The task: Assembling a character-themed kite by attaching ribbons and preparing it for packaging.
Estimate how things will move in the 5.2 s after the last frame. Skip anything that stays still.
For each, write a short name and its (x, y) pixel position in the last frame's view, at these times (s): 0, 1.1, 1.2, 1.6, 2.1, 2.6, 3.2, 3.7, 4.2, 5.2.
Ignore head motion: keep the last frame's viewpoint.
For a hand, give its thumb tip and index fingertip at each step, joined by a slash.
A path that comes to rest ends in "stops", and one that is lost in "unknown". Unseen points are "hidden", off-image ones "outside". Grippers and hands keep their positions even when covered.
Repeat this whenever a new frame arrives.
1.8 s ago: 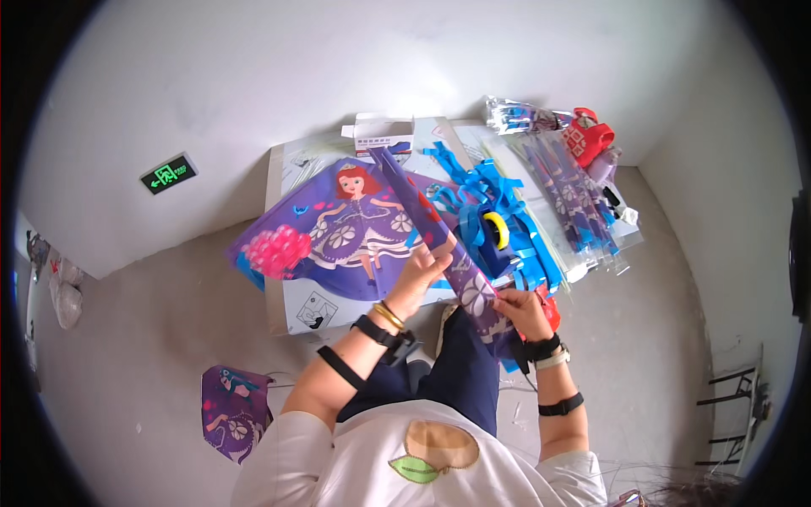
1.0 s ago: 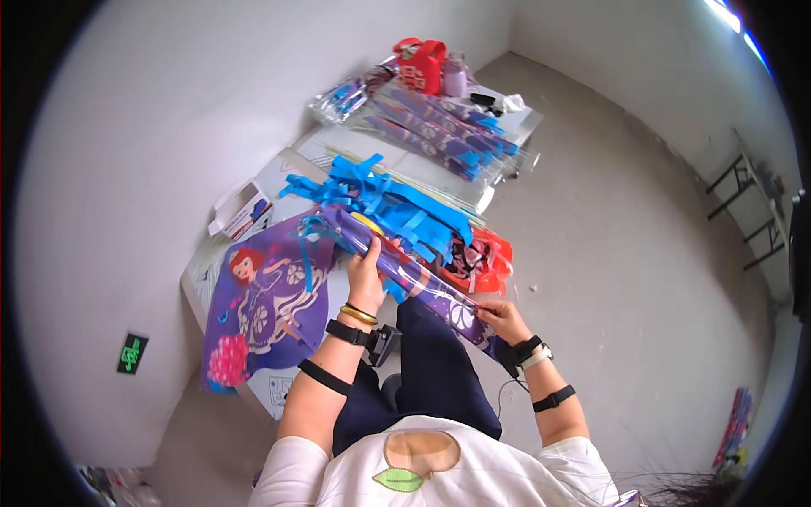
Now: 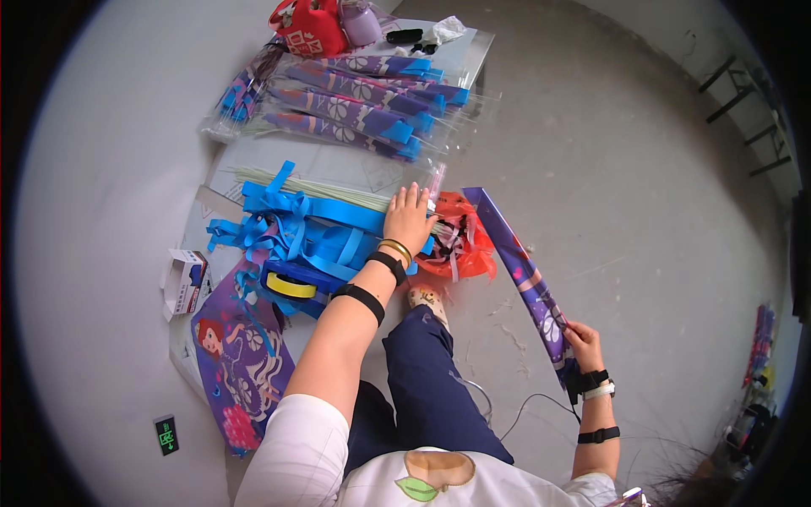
rolled purple princess kite: (532, 285) (508, 262) (508, 263) (509, 259) (506, 258) (496, 262) (485, 266) (468, 277) (434, 299) (421, 349)
left hand: (433, 217)/(424, 189) (428, 214)/(413, 192) (428, 214)/(413, 192) (421, 216)/(406, 193) (412, 215)/(396, 191) (413, 225)/(397, 194) (397, 245)/(380, 206) (403, 289)/(391, 249) (452, 376)/(449, 349) (392, 325)/(399, 310)
right hand: (565, 330)/(561, 324) (557, 295)/(550, 291) (557, 295)/(550, 291) (559, 290)/(552, 285) (561, 286)/(557, 279) (552, 293)/(549, 285) (542, 298)/(534, 294) (531, 310)/(521, 307) (494, 337)/(487, 317) (490, 405)/(490, 379)

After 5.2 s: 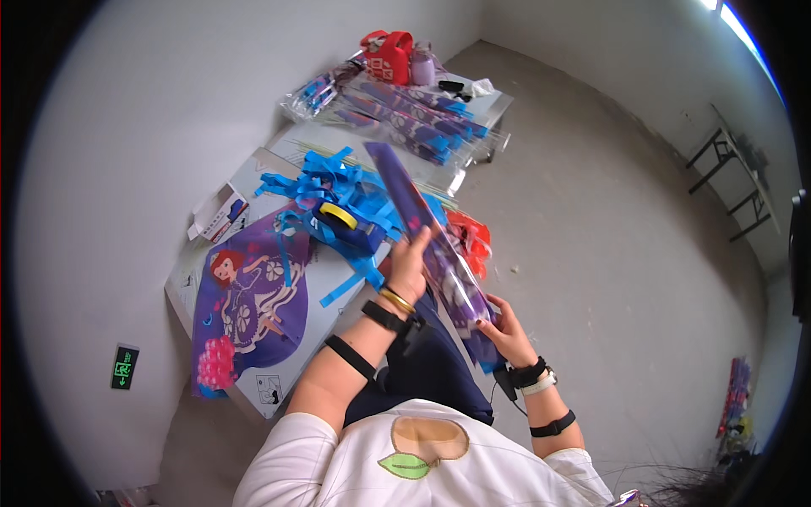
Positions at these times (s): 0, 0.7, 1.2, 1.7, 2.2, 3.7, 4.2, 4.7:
rolled purple princess kite: (438, 255) (421, 231) (416, 229) (419, 231) (437, 229) (290, 328) (284, 332) (286, 334)
left hand: (424, 227)/(429, 222) (405, 206)/(406, 201) (399, 202)/(401, 200) (391, 194)/(395, 189) (412, 189)/(410, 186) (275, 335)/(272, 332) (273, 345)/(273, 344) (283, 363)/(280, 362)
right hand: (483, 318)/(484, 300) (484, 319)/(478, 312) (494, 300)/(481, 304) (484, 303)/(487, 305) (480, 285)/(483, 279) (341, 299)/(336, 286) (303, 314)/(291, 303) (300, 314)/(291, 305)

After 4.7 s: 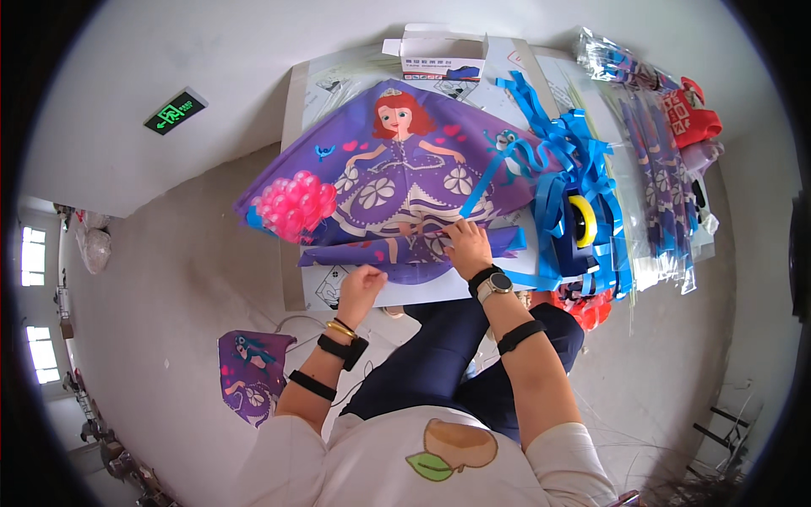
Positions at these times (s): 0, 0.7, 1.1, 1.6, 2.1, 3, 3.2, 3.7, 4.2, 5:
rolled purple princess kite: (412, 251) (422, 259) (421, 263) (427, 263) (432, 268) (436, 262) (437, 262) (434, 259) (431, 255) (420, 265)
thin pale kite rod: hidden hidden hidden hidden hidden (615, 234) (620, 256) (619, 299) (651, 409) (571, 331)
left hand: (385, 279)/(380, 273) (390, 266)/(393, 252) (403, 272)/(398, 252) (416, 274)/(418, 248) (417, 279)/(419, 252) (415, 288)/(419, 254) (414, 286)/(419, 253) unknown
right hand: (446, 248)/(446, 230) (453, 257)/(453, 247) (454, 268)/(449, 259) (450, 269)/(448, 259) (455, 275)/(457, 247) (578, 282)/(583, 276) (628, 324)/(632, 322) (625, 370)/(624, 369) (663, 442)/(664, 438) (679, 311)/(677, 310)

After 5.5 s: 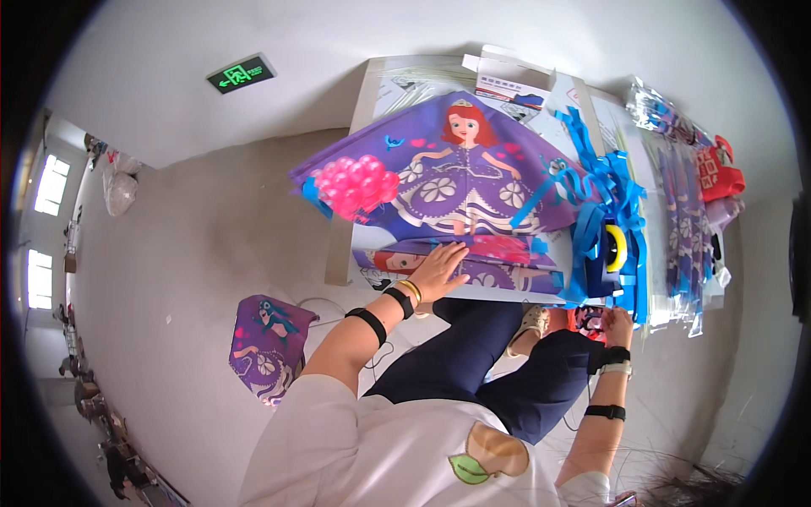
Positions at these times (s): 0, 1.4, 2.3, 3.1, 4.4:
thin pale kite rod: (532, 285) (475, 278) (458, 271) (448, 274) (448, 274)
blue ribbon tail: hidden hidden hidden (607, 304) (567, 298)
right hand: (617, 306)/(613, 307) (580, 288)/(574, 288) (547, 290)/(548, 281) (614, 287)/(613, 291) (589, 313)/(589, 315)

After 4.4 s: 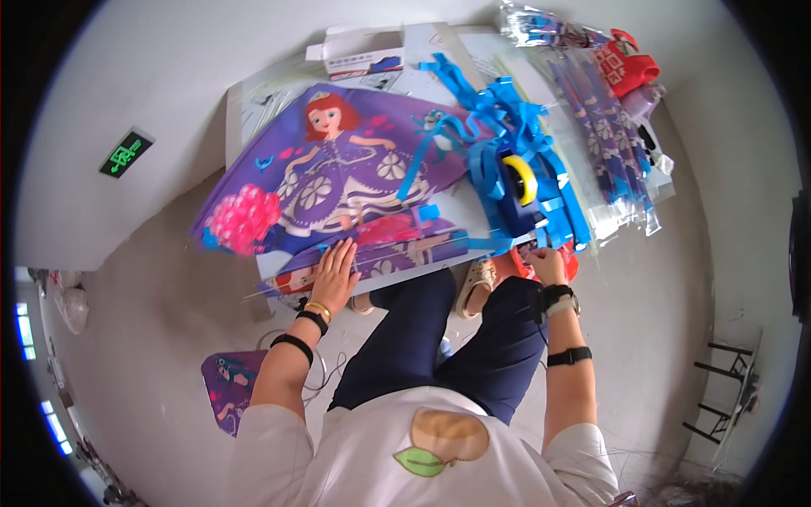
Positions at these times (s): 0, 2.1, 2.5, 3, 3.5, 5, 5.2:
rolled purple princess kite: (367, 253) (364, 260) (367, 260) (370, 255) (370, 241) (511, 227) (555, 233)
thin pale kite rod: (365, 262) (365, 262) (365, 262) (371, 263) hidden (453, 2) hidden
left hand: (358, 271)/(355, 241) (368, 278)/(374, 254) (369, 280)/(375, 255) (368, 281)/(375, 255) (370, 250)/(360, 240) (517, 262)/(516, 252) (555, 292)/(559, 270)
right hand: (526, 253)/(528, 254) (389, 274)/(378, 277) (396, 281)/(388, 270) (402, 271)/(395, 261) (390, 228)/(391, 225) (529, 292)/(527, 275) (552, 300)/(546, 295)

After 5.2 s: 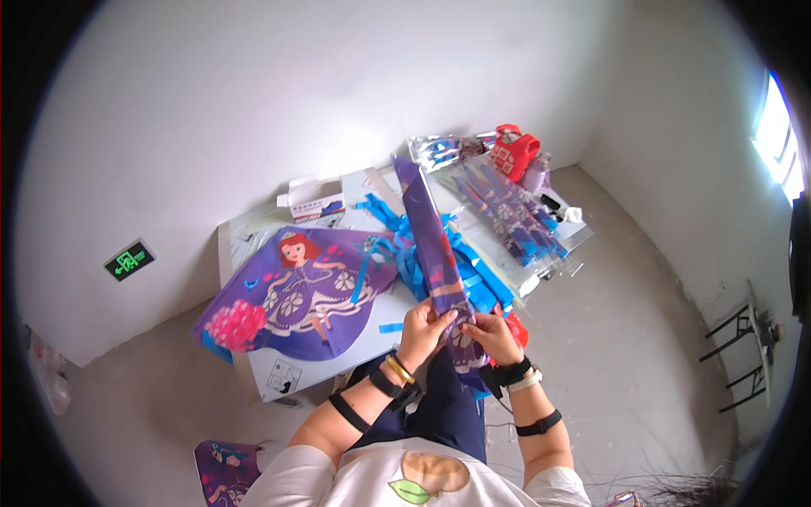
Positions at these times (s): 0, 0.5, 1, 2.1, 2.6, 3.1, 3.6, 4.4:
rolled purple princess kite: (444, 279) (453, 278) (426, 312) (530, 384) (552, 390) (551, 368) (556, 369) (549, 375)
thin pale kite rod: hidden hidden hidden hidden (550, 311) (538, 293) (543, 294) (542, 300)
left hand: (454, 314)/(455, 301) (481, 316)/(478, 312) (482, 336)/(481, 327) (505, 311)/(501, 310) (520, 308)/(525, 294) (516, 302)/(517, 285) (520, 307)/(522, 289) (506, 257)/(499, 242)
right hand: (462, 327)/(459, 327) (508, 335)/(511, 328) (503, 345)/(500, 334) (532, 412)/(530, 410) (557, 414)/(554, 414) (560, 392)/(555, 393) (564, 394)/(560, 395) (556, 400)/(553, 401)

